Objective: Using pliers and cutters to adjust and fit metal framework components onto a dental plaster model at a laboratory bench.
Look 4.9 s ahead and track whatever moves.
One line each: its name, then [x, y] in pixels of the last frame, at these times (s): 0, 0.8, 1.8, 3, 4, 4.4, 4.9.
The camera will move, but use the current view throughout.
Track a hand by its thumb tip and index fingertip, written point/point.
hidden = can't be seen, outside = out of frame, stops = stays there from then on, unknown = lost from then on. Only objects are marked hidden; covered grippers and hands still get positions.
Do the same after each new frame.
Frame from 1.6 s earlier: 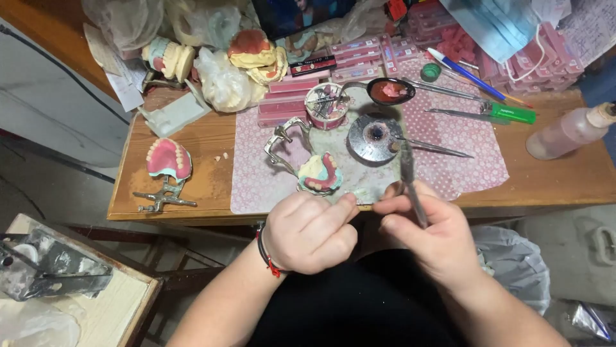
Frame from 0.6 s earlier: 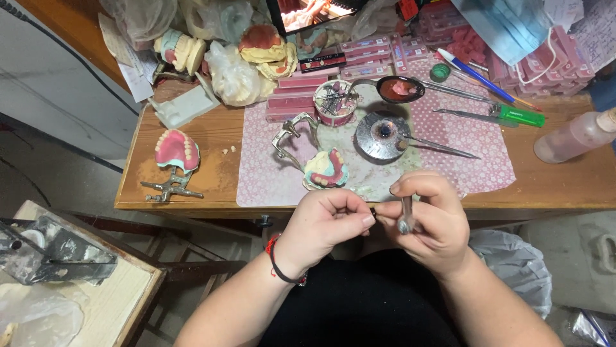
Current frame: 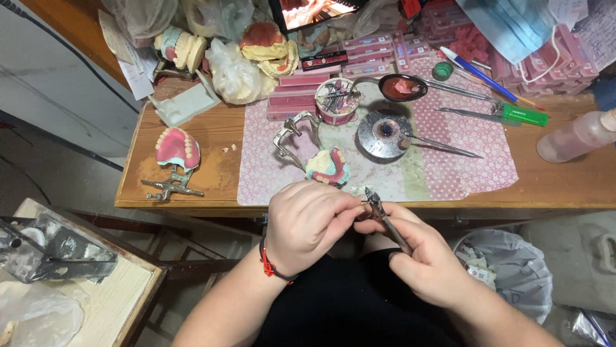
steel wire cutters: [385, 220] [395, 225] [572, 258] [570, 269] [547, 220] [553, 205] [425, 193]
silver bending pliers: hidden hidden hidden hidden [378, 312] [357, 269] [323, 218]
wooden tool drawer: [457, 215] [457, 215] [470, 282] [468, 289] [469, 240] [467, 217] [467, 217]
left hand: [358, 207]/[354, 204] [371, 213]/[366, 214] outside/[487, 328] [447, 254]/[437, 244] [379, 325]/[389, 315] [363, 281]/[356, 299] [343, 254]/[353, 226]
right hand: [395, 256]/[356, 230] [406, 247]/[387, 248] [559, 288]/[540, 280] [547, 299]/[541, 299] [540, 219]/[519, 213] [534, 205]/[517, 198] [426, 219]/[411, 226]

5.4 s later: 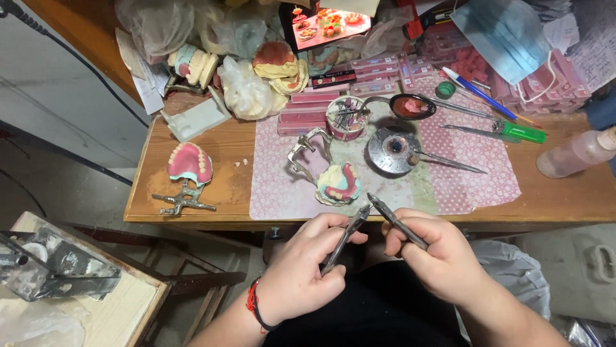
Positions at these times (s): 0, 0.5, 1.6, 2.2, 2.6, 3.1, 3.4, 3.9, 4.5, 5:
steel wire cutters: [395, 221] [388, 222] [393, 226] [390, 228] [381, 223] [369, 232] [371, 232] [372, 231] [382, 218] [390, 217]
silver bending pliers: [345, 239] [334, 235] [334, 229] [336, 234] [337, 231] [333, 238] [334, 238] [332, 236] [297, 213] [263, 175]
small metal wire clasp: [369, 197] [359, 200] [359, 216] [360, 223] [357, 219] [350, 231] [351, 231] [351, 230] [358, 192] [370, 189]
left hand: [334, 269]/[364, 239] [319, 261]/[344, 235] [302, 253]/[327, 232] [339, 252]/[323, 248] [335, 243]/[311, 253] [331, 250]/[300, 259] [330, 251]/[305, 258] [328, 252]/[303, 256] [302, 229]/[293, 217] [267, 189]/[257, 185]
right hand: [405, 248]/[391, 257] [403, 247]/[387, 253] [425, 243]/[407, 252] [423, 244]/[405, 254] [413, 238]/[399, 243] [391, 241]/[392, 239] [390, 242]/[398, 244] [390, 241]/[395, 248] [391, 249]/[378, 252] [396, 243]/[380, 248]

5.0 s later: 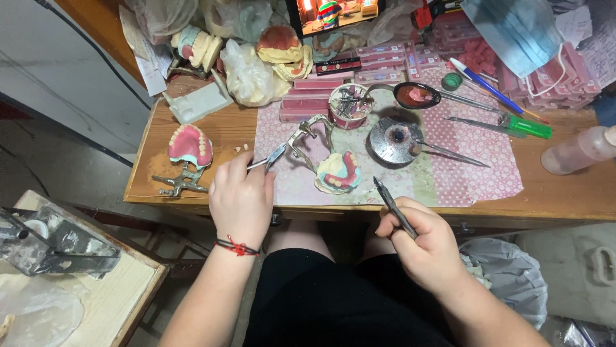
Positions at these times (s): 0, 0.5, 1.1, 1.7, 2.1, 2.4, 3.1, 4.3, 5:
steel wire cutters: [394, 207] [393, 208] [395, 212] [395, 214] [444, 203] [496, 180] [410, 217] [409, 215] [397, 222]
small metal wire clasp: [374, 178] [376, 180] [379, 198] [378, 195] [383, 193] [377, 193] [396, 202] [386, 197] [375, 202]
left hand: [271, 175]/[260, 171] [358, 206]/[354, 186] [380, 206]/[378, 201] [382, 197]/[377, 205] [380, 194]/[376, 201] [373, 195]/[369, 202] [391, 204]/[393, 207] [386, 205]/[383, 196] [375, 209]/[370, 213]
right hand: [399, 233]/[383, 237] [397, 230]/[380, 233] [400, 232]/[384, 235] [406, 231]/[387, 232] [435, 223]/[417, 199] [508, 197]/[505, 190] [411, 251]/[383, 221] [414, 240]/[392, 237] [407, 244]/[387, 240]

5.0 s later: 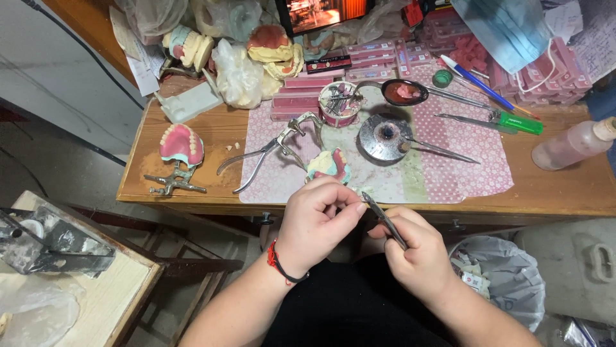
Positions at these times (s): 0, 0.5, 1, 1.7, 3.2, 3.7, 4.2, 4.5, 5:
steel wire cutters: [384, 219] [386, 220] [466, 179] [478, 175] stops
small metal wire clasp: [363, 199] [364, 200] [343, 201] [336, 206] [338, 181] stops
left hand: [361, 205]/[357, 209] [361, 208]/[358, 209] [336, 201]/[334, 205] [330, 205]/[329, 210] [331, 181]/[332, 174] stops
right hand: [395, 241]/[375, 237] [401, 238]/[379, 235] [461, 193]/[480, 189] [407, 208]/[410, 208] [347, 185]/[348, 187] [348, 183]/[344, 160] [340, 185]/[332, 170] [341, 184]/[334, 172] [343, 184]/[336, 174]

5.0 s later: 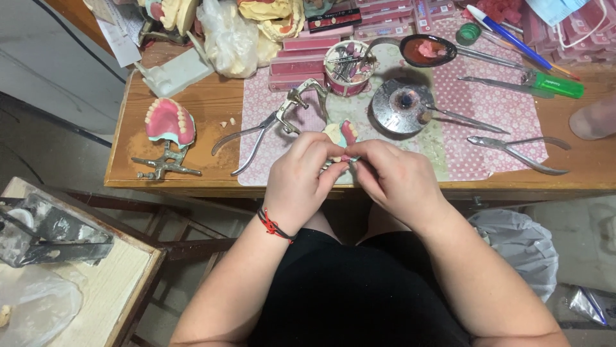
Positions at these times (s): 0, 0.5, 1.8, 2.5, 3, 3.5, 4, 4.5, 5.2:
left hand: [344, 162]/[341, 153] [348, 166]/[340, 153] [342, 166]/[339, 153] [342, 165]/[340, 153] [342, 165]/[341, 167] [341, 164]/[346, 167] stops

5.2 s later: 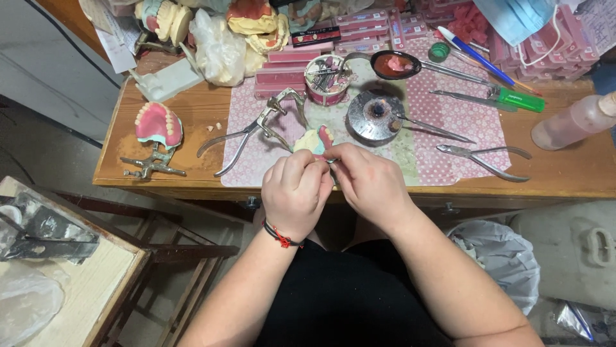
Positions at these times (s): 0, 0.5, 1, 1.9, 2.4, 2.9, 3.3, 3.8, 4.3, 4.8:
steel wire cutters: [478, 157] [478, 157] [478, 157] [478, 157] [478, 157] [478, 157] [478, 157] [494, 160] [445, 222] [401, 232]
small metal wire clasp: [329, 161] [330, 160] [333, 160] [336, 161] [329, 155] [359, 183] [366, 187] [376, 193] [387, 212] [390, 230]
left hand: [319, 165]/[322, 168] [320, 163]/[323, 167] [327, 160]/[325, 168] [330, 160]/[328, 164] [324, 157]/[322, 160] [352, 179]/[352, 178] [359, 184]/[357, 191] [370, 191]/[369, 196] [378, 212]/[373, 215] [383, 232]/[382, 231]
right hand: [333, 165]/[329, 157] [335, 163]/[328, 156] [338, 159]/[329, 155] [344, 164]/[345, 160] [335, 155]/[342, 159] [361, 181]/[374, 188] [454, 168]/[465, 162] [504, 180]/[516, 187] [419, 235]/[422, 237] [392, 223]/[383, 214]

